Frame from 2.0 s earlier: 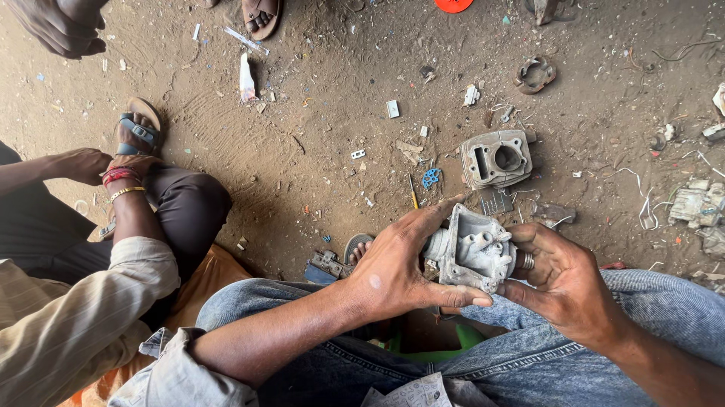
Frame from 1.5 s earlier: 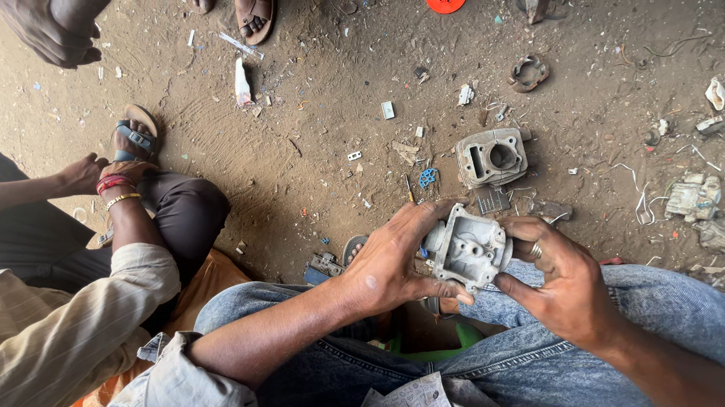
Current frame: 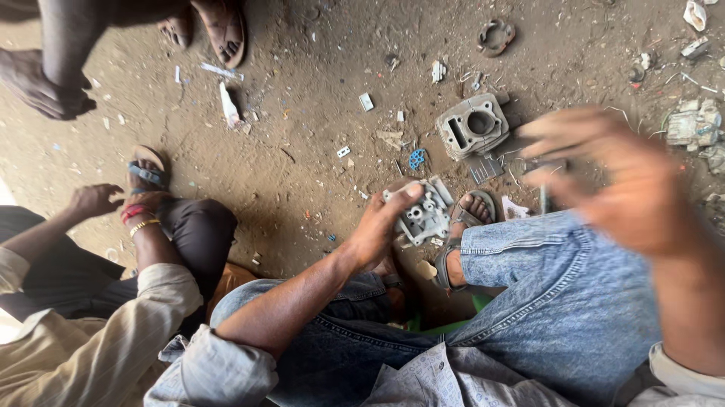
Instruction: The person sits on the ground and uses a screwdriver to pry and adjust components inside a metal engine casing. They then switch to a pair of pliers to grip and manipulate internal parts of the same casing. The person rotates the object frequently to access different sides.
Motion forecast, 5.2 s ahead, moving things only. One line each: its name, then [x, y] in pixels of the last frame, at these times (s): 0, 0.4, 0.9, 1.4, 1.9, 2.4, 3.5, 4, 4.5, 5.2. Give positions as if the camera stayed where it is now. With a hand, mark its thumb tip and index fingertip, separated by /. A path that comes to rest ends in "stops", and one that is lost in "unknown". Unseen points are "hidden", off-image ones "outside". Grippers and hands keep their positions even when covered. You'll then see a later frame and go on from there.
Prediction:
gray metal carburetor casing: [424, 213] [364, 189] [392, 168] [395, 185] [372, 200] [334, 188] [345, 207] [354, 223] stops
pliers with pink handles: hidden [551, 280] [587, 253] [650, 206] [581, 193] [461, 224] [449, 247] [443, 248] [445, 250] [439, 245]
left hand: [418, 183]/[434, 185] [353, 174]/[369, 161] [367, 138]/[396, 141] [381, 176]/[389, 142] [363, 198]/[367, 154] [347, 195]/[321, 149] [356, 202]/[328, 155] [368, 200]/[354, 205] [362, 197]/[351, 203] [357, 190]/[350, 194]
right hand: [534, 177]/[538, 137] [626, 227]/[626, 222] [513, 270]/[508, 253] [608, 214]/[602, 190] [580, 275]/[556, 258] [495, 283]/[464, 246] [473, 283]/[450, 256] [470, 283]/[461, 257] [475, 283]/[459, 241] [467, 279]/[439, 224]

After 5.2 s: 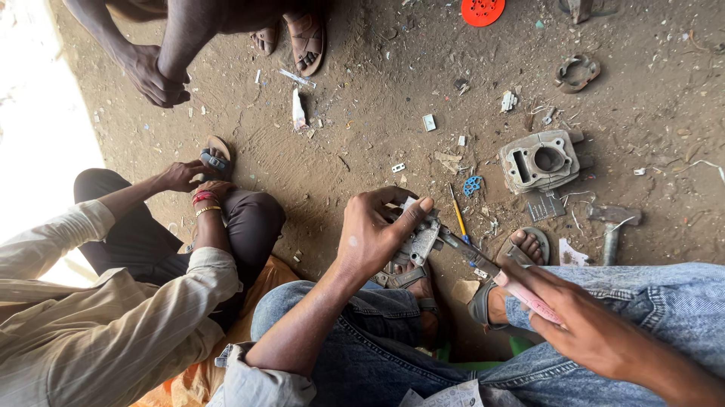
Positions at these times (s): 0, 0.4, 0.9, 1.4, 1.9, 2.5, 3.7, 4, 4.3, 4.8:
pliers with pink handles: [498, 275] [502, 272] [500, 279] [498, 280] [500, 285] [500, 284] [509, 267] [512, 267] [515, 267] [517, 269]
left hand: [427, 203]/[415, 206] [421, 198]/[412, 204] [426, 204]/[416, 208] [429, 206]/[418, 209] [434, 211]/[420, 216] [427, 205]/[423, 214] [401, 185]/[408, 205] [398, 184]/[406, 205] [398, 183]/[412, 208] [393, 178]/[422, 198]
right hand: [520, 315]/[498, 253] [523, 318]/[510, 273] [519, 325]/[505, 300] [516, 321]/[503, 270] [519, 325]/[509, 266] [524, 322]/[515, 277] [526, 319]/[512, 286] [523, 319]/[507, 288] [527, 318]/[507, 282] [525, 316]/[511, 264]

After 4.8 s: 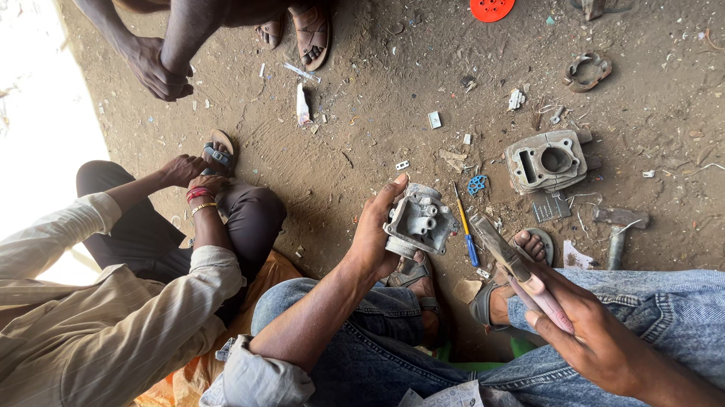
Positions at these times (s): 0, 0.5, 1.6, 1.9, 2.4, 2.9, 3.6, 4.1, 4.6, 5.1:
gray metal carburetor casing: [419, 222] [420, 216] [425, 218] [428, 219] [429, 223] [430, 224] [429, 220] [414, 219] [410, 244] [442, 277]
pliers with pink handles: [522, 271] [523, 258] [525, 250] [524, 258] [519, 267] [524, 268] [544, 243] [565, 253] [563, 256] [541, 264]
left hand: [397, 177]/[426, 197] [384, 176]/[430, 192] [396, 179]/[433, 200] [398, 187]/[426, 195] [408, 192]/[426, 214] [405, 194]/[427, 198] [407, 191]/[425, 207] [386, 188]/[427, 193] [395, 200]/[433, 208] [457, 235]/[465, 245]
right hand: [529, 319]/[516, 266] [531, 298]/[531, 246] [554, 286]/[537, 259] [547, 290]/[550, 259] [533, 311]/[519, 286] [542, 322]/[526, 303] [561, 266]/[559, 243] [568, 299]/[557, 272] [566, 304]/[547, 274] [560, 307]/[539, 274]

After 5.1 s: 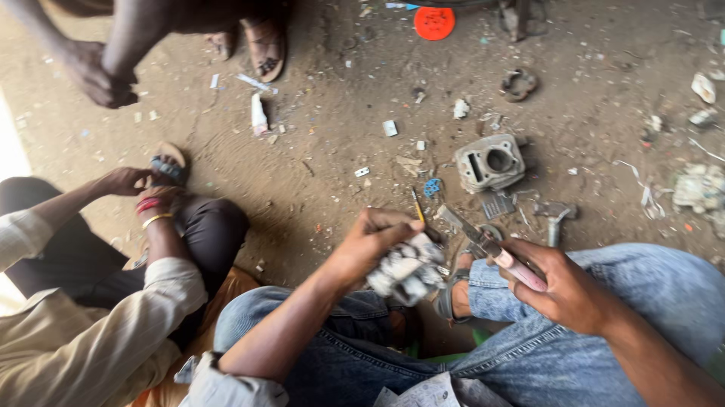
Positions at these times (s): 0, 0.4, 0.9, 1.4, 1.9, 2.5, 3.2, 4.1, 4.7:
gray metal carburetor casing: [408, 269] [408, 272] [409, 261] [434, 266] hidden hidden [502, 269] [482, 262] [495, 260]
pliers with pink handles: [494, 250] [482, 251] [474, 244] [490, 214] hidden hidden [597, 219] [562, 211] [565, 195]
left hand: [419, 228]/[427, 238] [418, 225]/[427, 233] [410, 208]/[419, 214] [431, 219]/[442, 221] [200, 361]/[201, 354] [260, 394]/[246, 385] [464, 289]/[452, 231] [484, 288]/[461, 223] [480, 301]/[460, 222]
right hand: [513, 286]/[492, 258] [503, 288]/[483, 252] [491, 288]/[471, 271] [474, 269]/[468, 255] [401, 284]/[398, 276] [291, 353]/[286, 354] [544, 272]/[545, 261] [537, 271]/[531, 259] [541, 256]/[537, 243]

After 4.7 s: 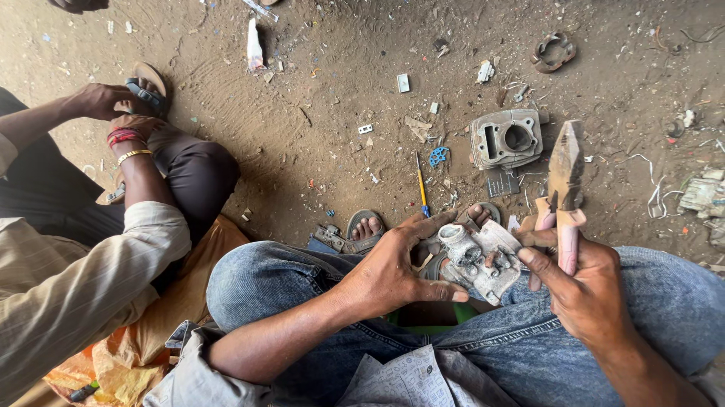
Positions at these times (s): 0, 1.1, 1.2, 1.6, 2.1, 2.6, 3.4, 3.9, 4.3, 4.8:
gray metal carburetor casing: [481, 259] [468, 250] [468, 251] [473, 253] [474, 251] [474, 250] [451, 221] [420, 190] stops
pliers with pink handles: [563, 200] [549, 211] [548, 212] [543, 228] [536, 236] [542, 236] [546, 227] [494, 246] [479, 255] [473, 258]
left hand: [462, 305]/[453, 216] [459, 297]/[454, 226] [455, 294]/[451, 233] [464, 312]/[442, 251] [456, 306]/[447, 204] [448, 303]/[452, 216] [434, 269]/[426, 190] [420, 236]/[395, 171] [416, 230]/[383, 167] [423, 240]/[387, 171]
right hand: [526, 259]/[524, 245] [518, 266]/[514, 252] [516, 268]/[512, 254] [508, 275]/[506, 262] [503, 283]/[500, 267] [504, 284]/[503, 270] [530, 275]/[520, 262] [500, 299]/[478, 283] [491, 304]/[469, 291] [489, 307]/[471, 295]

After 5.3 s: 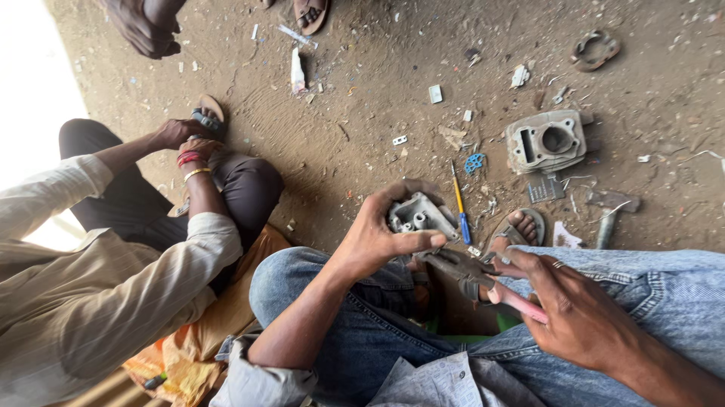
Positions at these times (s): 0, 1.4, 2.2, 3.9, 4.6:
gray metal carburetor casing: [419, 219] [415, 203] [423, 224] [423, 198] [512, 150]
pliers with pink handles: [485, 282] [478, 263] [496, 266] [631, 230] [573, 262]
left hand: [436, 241]/[433, 194] [405, 197]/[413, 173] [434, 231]/[440, 190] [443, 195]/[425, 170] [533, 166]/[506, 120]
right hand: [516, 302]/[505, 249] [500, 285]/[492, 246] [516, 306]/[489, 269] [608, 242]/[628, 237] [579, 209]/[606, 194]

